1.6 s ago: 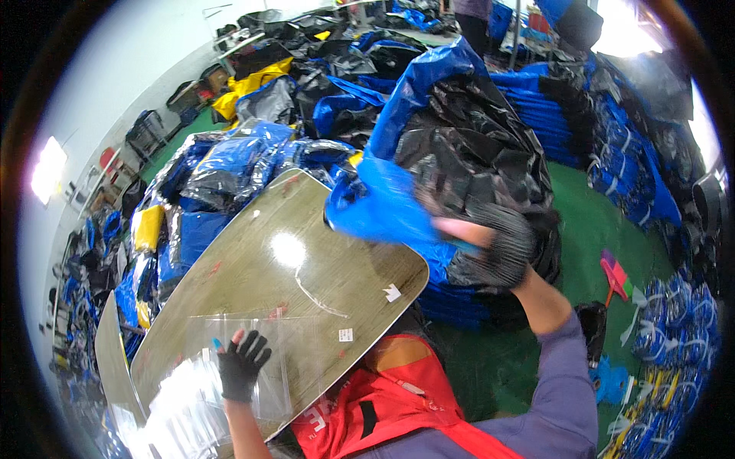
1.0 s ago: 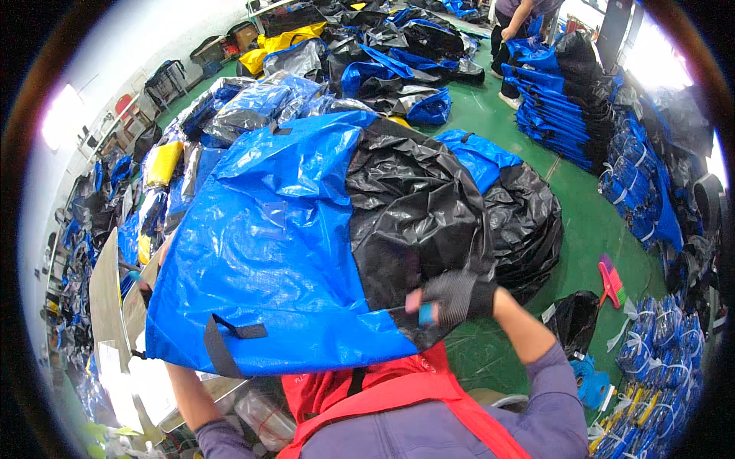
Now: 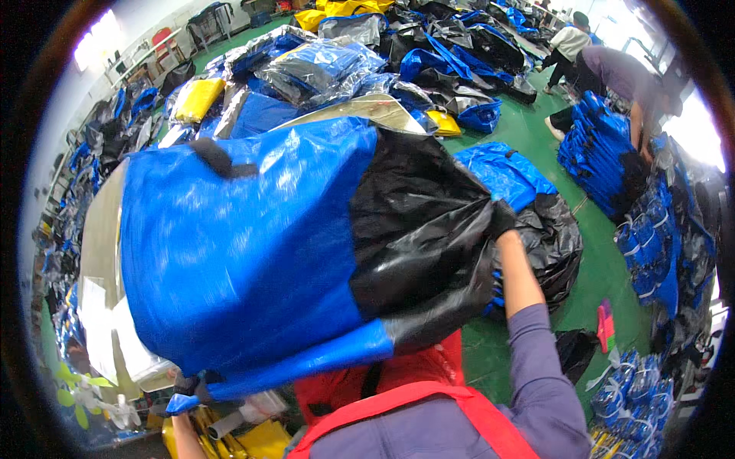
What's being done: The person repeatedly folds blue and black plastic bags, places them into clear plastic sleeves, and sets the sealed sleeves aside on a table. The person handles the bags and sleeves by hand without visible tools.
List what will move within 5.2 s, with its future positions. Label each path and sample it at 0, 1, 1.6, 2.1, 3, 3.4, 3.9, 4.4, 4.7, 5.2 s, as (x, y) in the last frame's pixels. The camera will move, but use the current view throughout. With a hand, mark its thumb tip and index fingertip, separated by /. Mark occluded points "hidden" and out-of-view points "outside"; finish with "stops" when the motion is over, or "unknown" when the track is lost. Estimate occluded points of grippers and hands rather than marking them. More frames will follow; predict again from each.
blue and black plastic bag: (304, 252) (298, 244) (308, 275) (305, 281) (292, 257) (314, 240) (309, 269) (297, 252) (318, 251) (353, 248)
left hand: (196, 379)/(191, 364) (226, 228)/(237, 199) (382, 277)/(380, 254) (397, 309)/(406, 292) (368, 267)/(369, 245) (407, 272)/(407, 236) (214, 382)/(189, 378) (190, 372)/(179, 356) (433, 342)/(431, 331) (413, 267)/(420, 236)
right hand: (494, 181)/(493, 181) (398, 165)/(397, 159) (368, 190)/(376, 187) (365, 204)/(369, 194) (340, 124)/(356, 115) (399, 106)/(413, 105) (412, 194)/(410, 163) (401, 186)/(407, 160) (362, 154)/(384, 127) (440, 209)/(460, 177)

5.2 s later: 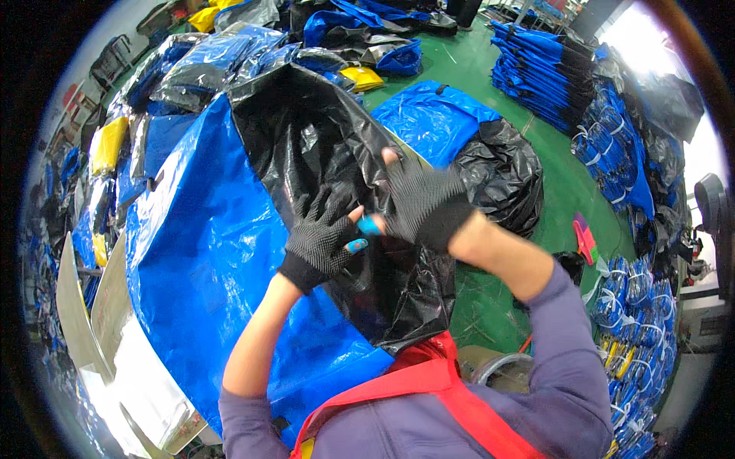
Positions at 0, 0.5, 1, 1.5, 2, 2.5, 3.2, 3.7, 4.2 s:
blue and black plastic bag: (287, 252) (275, 265) (261, 292) (243, 292) (233, 257) (248, 260) (261, 276) (269, 293) (278, 286)
left hand: (361, 247)/(358, 211) (338, 263)/(328, 224) (245, 453)/(251, 447) (127, 347)/(144, 336) (115, 286)/(111, 275) (184, 262)/(172, 242) (215, 241)/(210, 223) (145, 297)/(139, 282) (230, 242)/(219, 209)
right hand: (367, 180)/(380, 134) (331, 186)/(311, 152) (365, 176)/(347, 140) (375, 193)/(350, 153) (279, 175)/(262, 149) (294, 162)/(275, 135) (297, 199)/(275, 200) (320, 223)/(312, 217) (326, 200)/(296, 173)

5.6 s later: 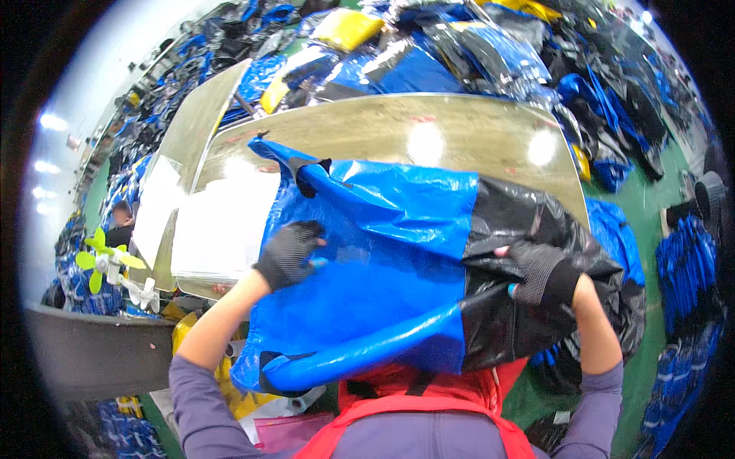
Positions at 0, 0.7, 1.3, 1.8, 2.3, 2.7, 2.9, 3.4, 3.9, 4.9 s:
blue and black plastic bag: (419, 270) (403, 258) (431, 284) (441, 278) (447, 278) (479, 272) (472, 240) (440, 245) (449, 249) (467, 253)
left hand: (323, 260)/(324, 239) (356, 216)/(355, 200) (333, 247)/(340, 210) (377, 264)/(403, 237) (472, 283)/(494, 246) (483, 242)/(492, 200) (499, 268)/(527, 242) (249, 307)/(260, 286) (258, 252)/(238, 228) (467, 298)/(492, 286)
right hand: (510, 288)/(502, 250) (463, 225)/(438, 210) (539, 262)/(549, 219) (552, 293)/(551, 262) (540, 251)/(551, 207) (579, 346)/(580, 337) (559, 280)/(556, 268) (544, 256)/(542, 245) (547, 260)/(552, 249) (537, 271)/(542, 263)

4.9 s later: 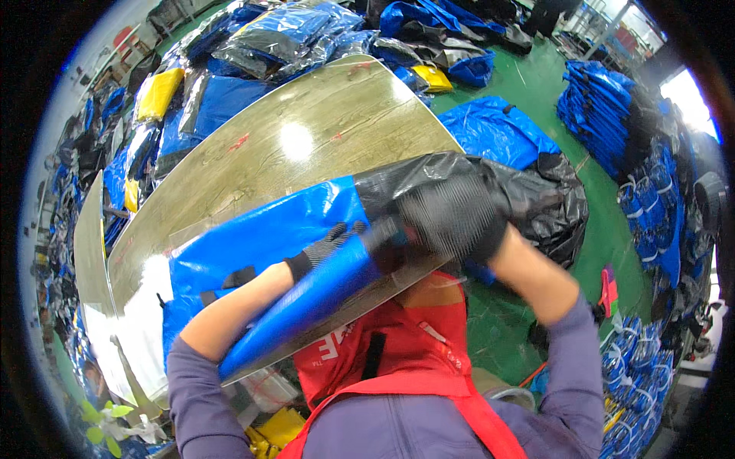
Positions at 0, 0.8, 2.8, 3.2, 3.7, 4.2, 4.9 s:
blue and black plastic bag: (327, 247) (322, 245) (353, 223) (368, 212) (306, 246) (291, 254) (283, 255)
left hand: (361, 281)/(379, 256) (191, 318)/(193, 319) (342, 208)/(342, 177) (419, 223)/(411, 174) (314, 216)/(314, 191) (273, 271)/(265, 234) (179, 291)/(185, 278)
right hand: (401, 224)/(405, 211) (381, 171)/(402, 165) (450, 175)/(446, 158) (497, 178)/(500, 166) (349, 260)/(332, 213) (338, 213)/(348, 165) (275, 262)/(268, 230)

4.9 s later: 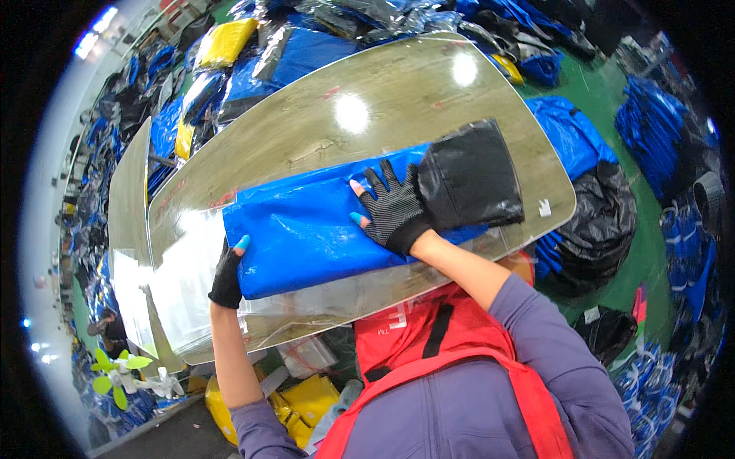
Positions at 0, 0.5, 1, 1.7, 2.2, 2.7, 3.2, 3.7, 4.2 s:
blue and black plastic bag: (367, 212) (452, 183) (438, 180) (428, 178) (537, 189) (517, 221) (515, 250) (525, 252) (447, 275)
clear plastic sleeve: (304, 304) (304, 304) (304, 304) (304, 304) (304, 304) (340, 238) (363, 198) (364, 201) (369, 195)
left hand: (241, 237)/(246, 225) (442, 131)/(432, 129) (485, 200)/(477, 141) (385, 190)/(365, 184) (529, 236)/(517, 172) (450, 248)/(426, 217) (418, 234)/(399, 211) (424, 233)/(409, 227) (402, 226)/(395, 220)
right hand: (360, 218)/(357, 183) (384, 235)/(379, 223) (377, 236)/(371, 216) (470, 183)/(466, 141) (561, 222)/(550, 201) (553, 243)/(543, 232) (556, 252)/(549, 230) (564, 237)/(555, 226) (496, 274)/(490, 256)

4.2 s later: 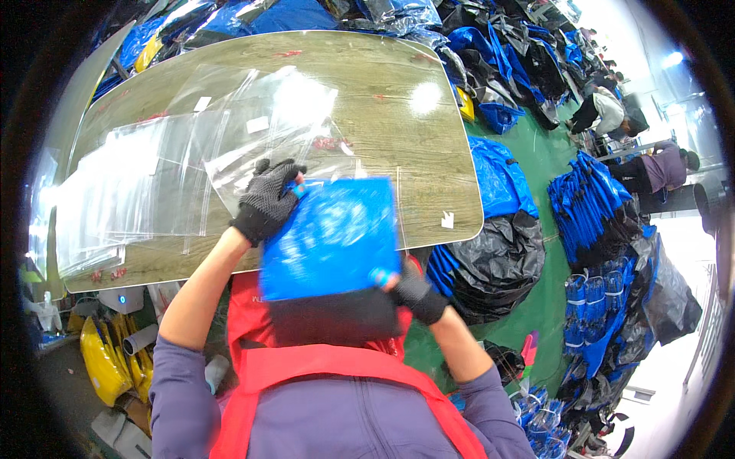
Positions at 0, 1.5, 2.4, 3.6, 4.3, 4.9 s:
blue and black plastic bag: (331, 255) (317, 277) (326, 263) (294, 280) (292, 297) (315, 286)
clear plastic sleeve: (281, 155) (334, 187) (282, 211) (270, 209) (294, 256) (317, 256)
left hand: (300, 191)/(296, 184) (289, 319)/(270, 281) (283, 274)/(265, 234) (273, 351)/(264, 310) (254, 315)/(260, 275) (258, 277)/(266, 262)
right hand: (382, 266)/(380, 249) (362, 309)/(360, 281) (347, 253)/(343, 229) (325, 305)/(335, 275) (342, 326)/(336, 299) (368, 299)/(357, 282)

